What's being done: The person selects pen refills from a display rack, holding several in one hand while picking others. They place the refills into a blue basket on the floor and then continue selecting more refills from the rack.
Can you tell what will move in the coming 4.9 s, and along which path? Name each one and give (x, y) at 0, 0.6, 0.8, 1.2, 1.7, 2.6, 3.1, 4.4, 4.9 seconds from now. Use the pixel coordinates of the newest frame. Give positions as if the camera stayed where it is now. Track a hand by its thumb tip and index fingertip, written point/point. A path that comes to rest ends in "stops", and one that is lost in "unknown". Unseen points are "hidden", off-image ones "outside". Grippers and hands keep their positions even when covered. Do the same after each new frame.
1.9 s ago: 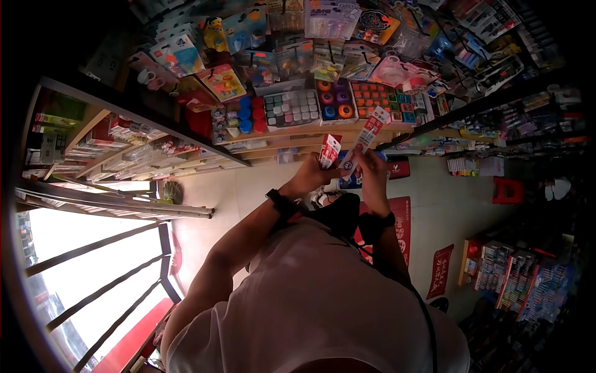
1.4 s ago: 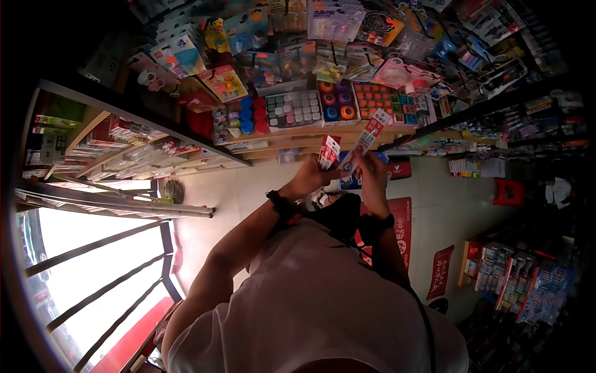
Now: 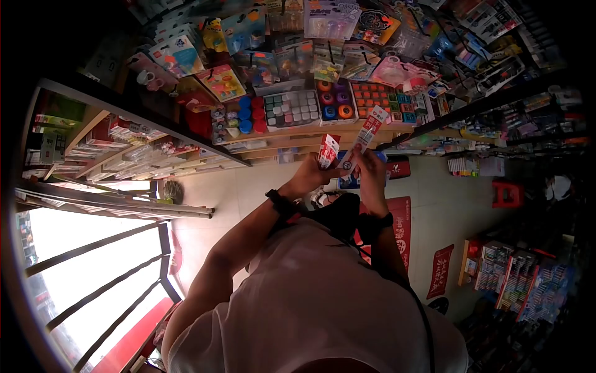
right hand: (358, 147)/(355, 159) (348, 152)/(350, 163) (347, 152)/(348, 162) (345, 154)/(345, 160) (345, 155)/(345, 159) (346, 156)/(344, 159) stops

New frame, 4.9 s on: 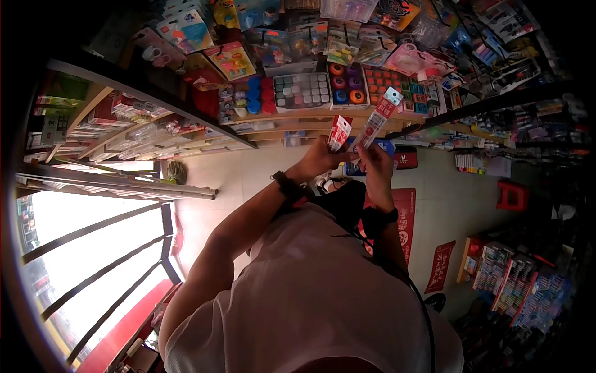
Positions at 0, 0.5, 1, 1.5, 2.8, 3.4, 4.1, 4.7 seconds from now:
red and white pen refill pack: (377, 119) (378, 118) (376, 118) (377, 117) (375, 128) (375, 111) outside (364, 8)
red and white pen refill pack: (340, 133) (340, 132) (340, 132) (340, 132) (340, 138) (336, 124) (306, 46) (310, 60)
left hand: (354, 155)/(346, 154) (354, 154)/(348, 153) (355, 152)/(348, 155) (354, 152)/(347, 152) (351, 157)/(341, 156) (352, 142)/(341, 140) (356, 65)/(343, 67) (348, 77)/(343, 75)
right hand: (360, 144)/(356, 148) (360, 143)/(356, 146) (360, 142)/(356, 146) (363, 142)/(361, 148) (380, 116)/(377, 118) (380, 96)/(388, 113) (361, 35)/(370, 50) (356, 57)/(360, 69)

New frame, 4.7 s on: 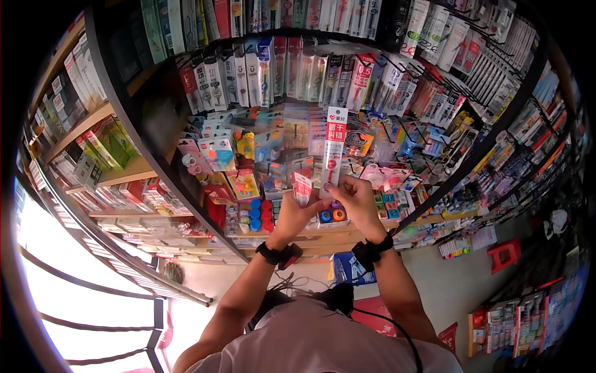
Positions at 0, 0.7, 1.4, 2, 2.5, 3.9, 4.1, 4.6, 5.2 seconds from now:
red and white pen refill pack: (333, 150) (319, 150) (366, 150) (431, 116) (428, 114) hidden hidden hidden hidden
red and white pen refill pack: (303, 189) (297, 229) (316, 237) (311, 236) (307, 235) (307, 234) (305, 228) (314, 231) (384, 170)
left hand: (327, 199)/(323, 198) (308, 238)/(306, 237) (324, 249)/(322, 247) (321, 247)/(320, 247) (317, 245)/(316, 245) (318, 243)/(316, 243) (313, 238)/(315, 237) (314, 234)/(323, 228) (317, 235)/(324, 230)
right hand: (330, 185)/(333, 193) (318, 183)/(321, 190) (357, 181)/(358, 189) (422, 143)/(419, 145) (424, 141)/(418, 143) (406, 119)/(410, 118) (384, 162)/(389, 159) (315, 253)/(317, 256) (385, 199)/(383, 196)

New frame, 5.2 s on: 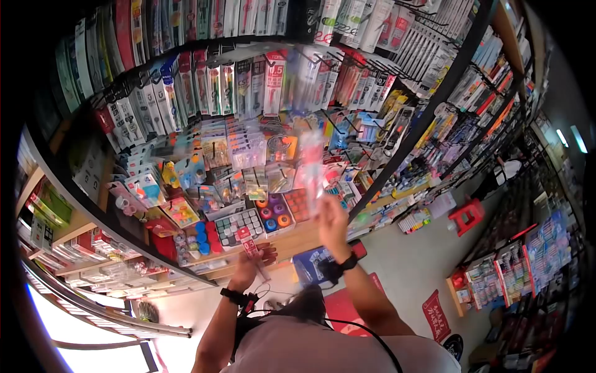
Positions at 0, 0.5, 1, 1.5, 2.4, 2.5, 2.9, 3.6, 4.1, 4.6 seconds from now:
red and white pen refill pack: (313, 171) (354, 105) (342, 104) hidden hidden hidden hidden hidden hidden hidden
red 0.5 pen refill pack: (252, 254) (252, 256) (250, 256) (245, 255) (398, 132) (403, 121) (385, 110) (369, 108) (399, 112) (402, 109)
left hand: (262, 249)/(268, 242) (261, 252)/(267, 246) (259, 252)/(265, 247) (240, 245)/(261, 244) (263, 250)/(278, 250) (264, 251)/(276, 250) (256, 250)/(268, 248) (249, 247)/(262, 248) stops
right hand: (320, 201)/(317, 198) (360, 131)/(353, 130) (346, 121)/(340, 122) (301, 176)/(306, 177) (396, 154)/(390, 163) (401, 142)/(396, 152) (386, 136)/(382, 144) (375, 132)/(372, 142) (388, 132)/(382, 137) (388, 128)/(379, 138)

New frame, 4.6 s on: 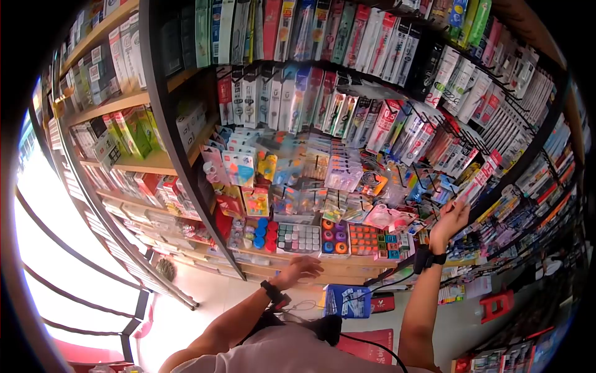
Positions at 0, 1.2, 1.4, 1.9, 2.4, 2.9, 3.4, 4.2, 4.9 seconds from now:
red 0.5 pen refill pack: (478, 182) (456, 164) (418, 163) (464, 179) (434, 172) (381, 196) (451, 196) (419, 225) (372, 261)
left hand: (310, 258)/(319, 261) (306, 260)/(315, 261) (306, 261)/(315, 262) (307, 264)/(318, 265) (310, 265)/(321, 269) (311, 268)/(321, 271) (316, 271)/(325, 272) (347, 260)/(355, 262) (377, 262)/(379, 272)
right hand: (463, 195)/(454, 201) (438, 190)/(430, 191) (415, 193)/(409, 196) (440, 195)/(432, 200) (427, 208)/(420, 207) (394, 223)/(396, 232) (419, 226)/(413, 234) (402, 255)/(399, 260) (371, 289)/(372, 287)

